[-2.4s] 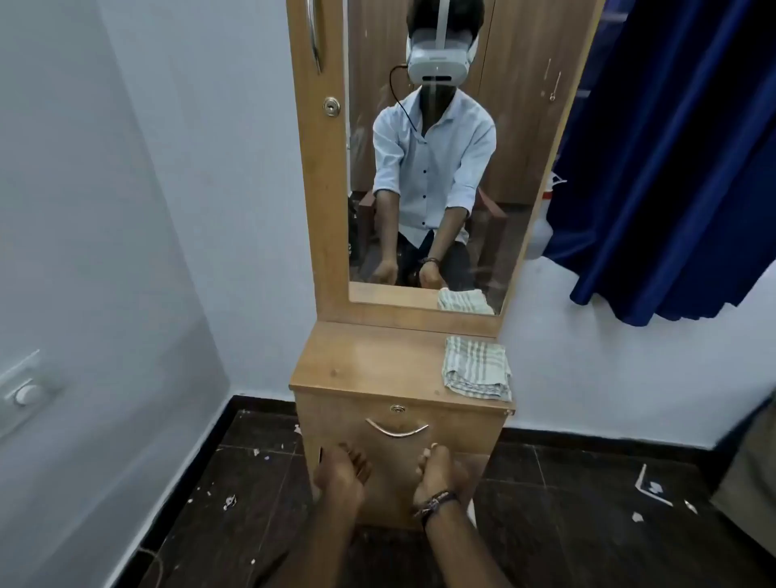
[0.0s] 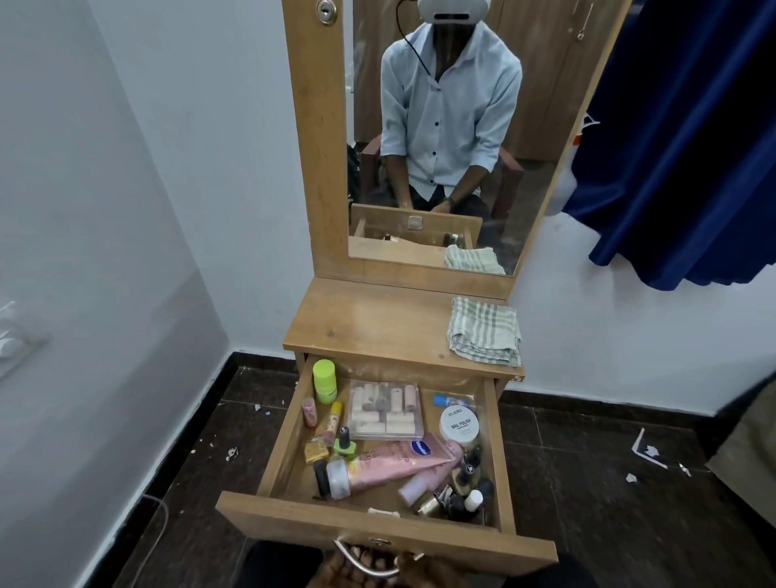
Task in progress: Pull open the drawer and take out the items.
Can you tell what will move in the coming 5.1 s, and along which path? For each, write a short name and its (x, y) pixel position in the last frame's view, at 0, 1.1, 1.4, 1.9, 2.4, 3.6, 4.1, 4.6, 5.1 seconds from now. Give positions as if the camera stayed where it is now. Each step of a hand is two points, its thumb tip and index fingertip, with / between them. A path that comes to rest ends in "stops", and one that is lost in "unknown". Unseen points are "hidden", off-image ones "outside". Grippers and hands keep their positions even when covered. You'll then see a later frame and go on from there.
clear plastic case: (384, 410) (384, 410) (384, 410) hidden hidden hidden (425, 403) (418, 389) (343, 305)
pink Vaseline tube: (388, 463) (388, 463) (388, 463) (388, 463) (388, 463) (388, 463) (415, 475) (416, 474) (404, 454)

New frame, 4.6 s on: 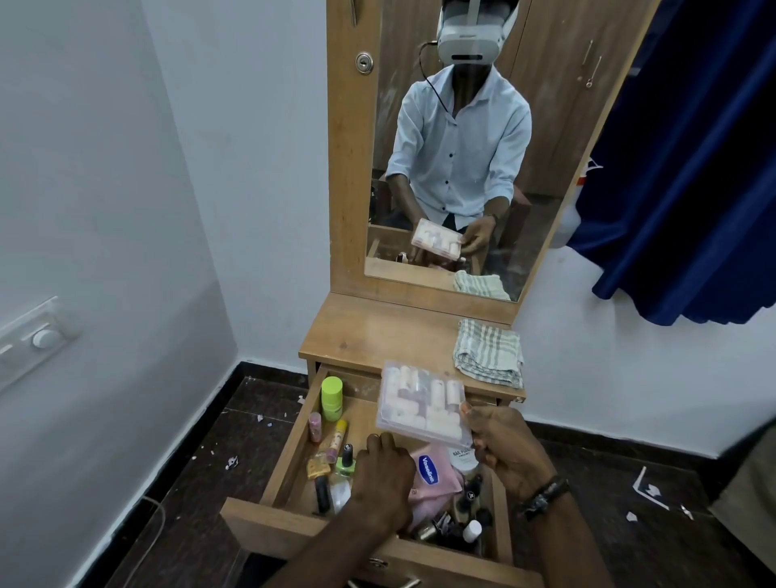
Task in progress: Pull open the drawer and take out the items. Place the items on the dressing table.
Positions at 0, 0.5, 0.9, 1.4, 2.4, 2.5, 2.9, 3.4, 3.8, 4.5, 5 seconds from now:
clear plastic case: (423, 404) (349, 316) (341, 305) (355, 308) stops
pink Vaseline tube: (421, 478) (411, 459) (408, 450) (404, 414) (343, 248) (346, 245) (341, 247) stops
pink bottle with pale cap: (432, 504) (432, 504) (432, 504) (432, 504) (432, 504) (432, 504) (432, 504) (432, 504) (432, 504) (432, 504) (416, 509)
left hand: (406, 502)/(394, 451) (406, 492)/(393, 446) (411, 478)/(397, 437) (420, 454)/(396, 403) (365, 262)/(332, 248) (364, 265)/(332, 250) (354, 272)/(329, 254) (357, 280)/(325, 257) (334, 328)/(322, 308) (338, 399)/(343, 375) (349, 404)/(346, 381)
right hand: (460, 409)/(447, 422) (380, 316)/(381, 329) (354, 302)/(374, 316) (379, 282)/(388, 305) (433, 437)/(426, 443) (430, 438)/(423, 442) (428, 441)/(423, 444) (429, 444)/(424, 445) (414, 446)/(409, 448) (433, 440)/(427, 437) (424, 495)/(404, 471)

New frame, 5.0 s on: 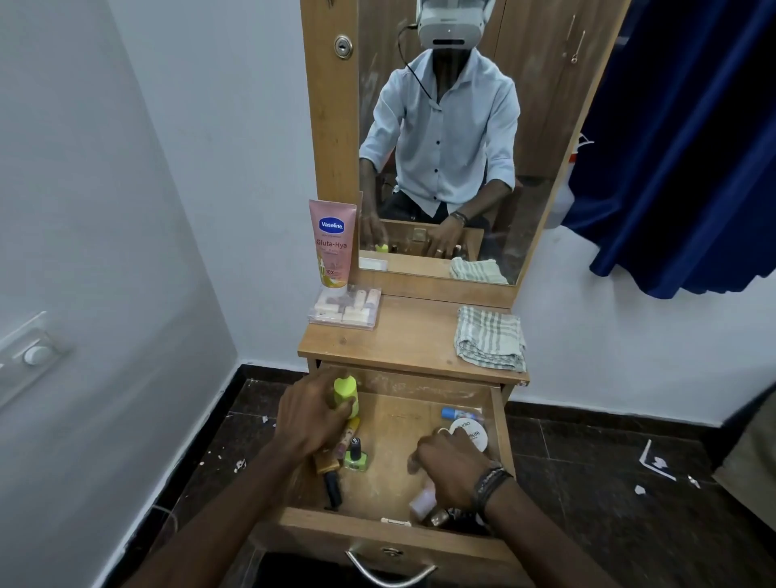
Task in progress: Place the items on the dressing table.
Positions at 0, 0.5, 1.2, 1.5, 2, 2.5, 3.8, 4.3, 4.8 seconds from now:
lime green bottle: (347, 395) (319, 318) stops
pink bottle with pale cap: (427, 500) (421, 490) (397, 356) (358, 301) (341, 306) stops
green nail polish: (355, 456) (355, 456) (355, 456) (355, 456) (355, 456) (355, 456) (365, 455) (415, 393) (435, 324)
orange-yellow nail polish: (329, 472) (329, 472) (329, 472) (329, 472) (329, 472) (329, 472) (331, 481) (343, 482) (398, 321)
left hand: (352, 400)/(348, 377) (324, 309)/(302, 290) (322, 308)/(305, 288) (325, 331)/(313, 311) (323, 330)/(316, 316) (322, 334)/(317, 318) (333, 447)/(344, 450) (353, 470)/(353, 458) (387, 329)/(400, 320)
right hand: (434, 485)/(412, 462) (435, 484)/(421, 465) (388, 356)/(401, 333) (360, 311)/(360, 291) (342, 321)/(341, 298) (341, 334)/(345, 314) (366, 466)/(366, 455) (412, 400)/(414, 397) (431, 328)/(436, 315)

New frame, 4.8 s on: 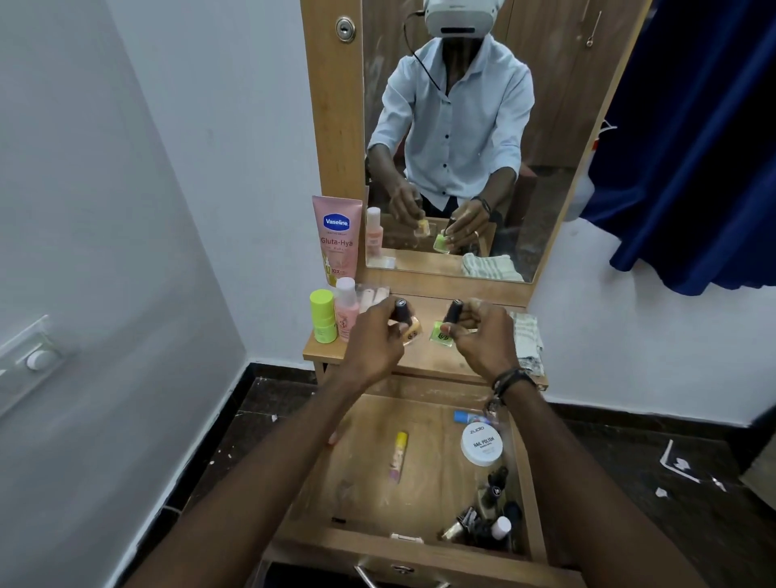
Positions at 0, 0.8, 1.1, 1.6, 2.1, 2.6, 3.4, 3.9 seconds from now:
green nail polish: (446, 326) (437, 326) (428, 304) (427, 291) stops
orange-yellow nail polish: (407, 323) (411, 324) (411, 302) (413, 284) stops
yellow and pink lip balm: (399, 455) (399, 455) (399, 455) (399, 455) (399, 455) (390, 439) (414, 415) (420, 395)
red and pink lip balm: (333, 436) (333, 436) (333, 436) (333, 436) (333, 436) (333, 436) (356, 403) (367, 396)
left hand: (395, 331)/(409, 322) (403, 341)/(409, 324) (399, 320)/(406, 305) (412, 307)/(406, 286) (426, 331)/(428, 312) (352, 458)/(362, 450) (360, 403)/(363, 406) (363, 385)/(371, 382)
right hand: (442, 330)/(448, 317) (447, 341)/(438, 330) (435, 321)/(427, 312) (432, 307)/(433, 299) (451, 317)/(451, 311) (373, 449)/(397, 439) (408, 432)/(409, 421) (420, 409)/(417, 396)

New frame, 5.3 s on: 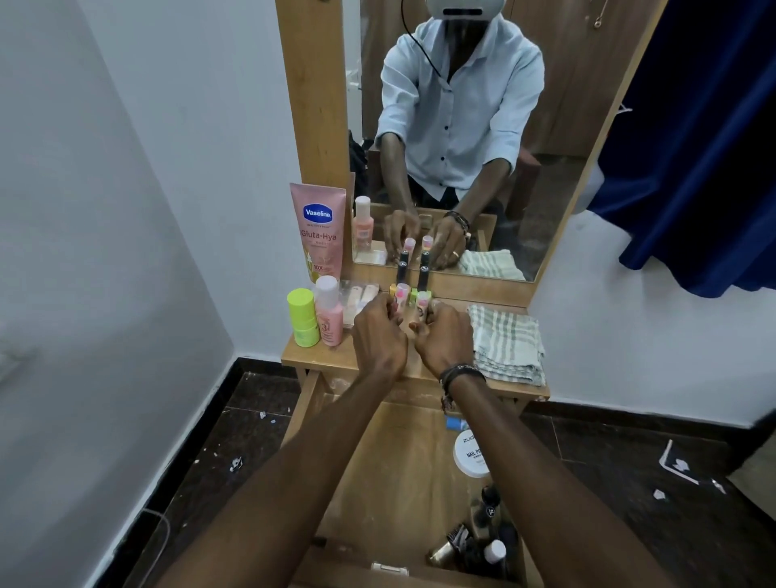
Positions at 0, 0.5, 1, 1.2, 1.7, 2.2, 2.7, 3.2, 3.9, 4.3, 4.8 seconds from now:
yellow and pink lip balm: (422, 308) (406, 298) stops
blue and pink lip balm: (456, 423) (456, 423) (456, 423) (456, 423) (456, 423) (456, 423) (456, 423) (449, 416) (436, 403) (443, 376) (422, 296)
small gold and black lipstick: hidden hidden hidden hidden hidden hidden hidden hidden (374, 421) (380, 384) (408, 338)
left hand: (390, 321)/(398, 310) (390, 310)/(386, 293) (388, 312)/(388, 301) (390, 309)/(384, 298) (392, 315)/(377, 288) (353, 494)/(369, 485) (330, 524)/(342, 504) (331, 532)/(339, 518) (378, 439)/(382, 428) (384, 385)/(393, 382) (405, 348)/(414, 346)
right hand: (416, 325)/(423, 326) (396, 315)/(403, 312) (407, 311)/(408, 314) (407, 314)/(406, 316) (432, 337)/(436, 332) (440, 415)/(438, 425) (497, 451)/(484, 439) (464, 433)/(452, 428) (436, 417)/(422, 396) (437, 386)/(428, 362) (417, 309)/(419, 304)

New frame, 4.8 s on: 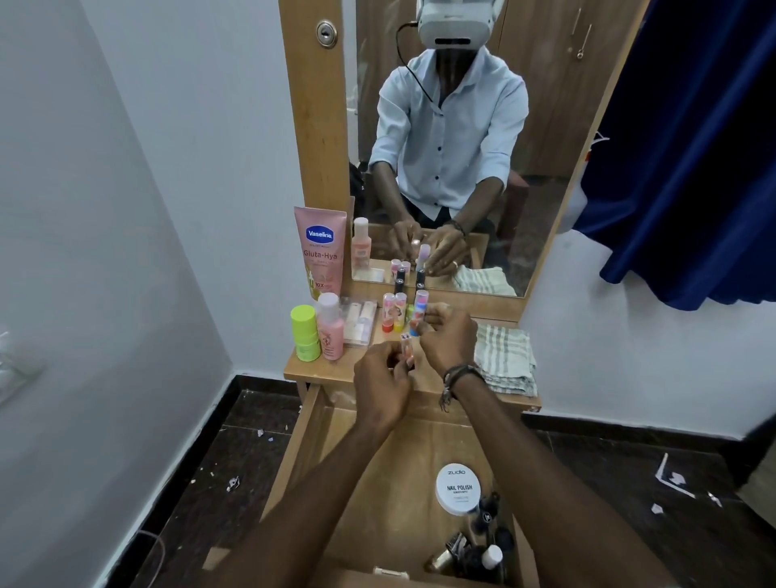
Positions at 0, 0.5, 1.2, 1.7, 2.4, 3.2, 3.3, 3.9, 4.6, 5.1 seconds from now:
small gold and black lipstick: (406, 352) (399, 349) (406, 347) (429, 328) (425, 318) stops
beige nail polish with black cap: (478, 529) (478, 529) (478, 529) (478, 529) (478, 529) (471, 515) (471, 514) (466, 504) (433, 470) (408, 432)
lilac nail polish with black cap: (489, 509) (489, 509) (489, 509) (489, 509) (489, 509) hidden hidden hidden (484, 499) (482, 495)
left hand: (403, 361)/(412, 359) (397, 362)/(403, 357) (398, 352)/(403, 331) (404, 352)/(393, 330) (398, 353)/(395, 333) (429, 442)/(434, 445) (438, 507)/(439, 496) (467, 537)/(471, 521) (429, 470)/(439, 464) (402, 422)/(412, 408)
right hand: (414, 324)/(416, 319) (410, 329)/(411, 318) (415, 352)/(410, 351) (430, 335)/(426, 333) (430, 331)/(424, 326) (464, 514)/(473, 496) (469, 520)/(475, 491) (479, 515)/(498, 515) (498, 504)/(489, 485) (486, 483)/(484, 464)

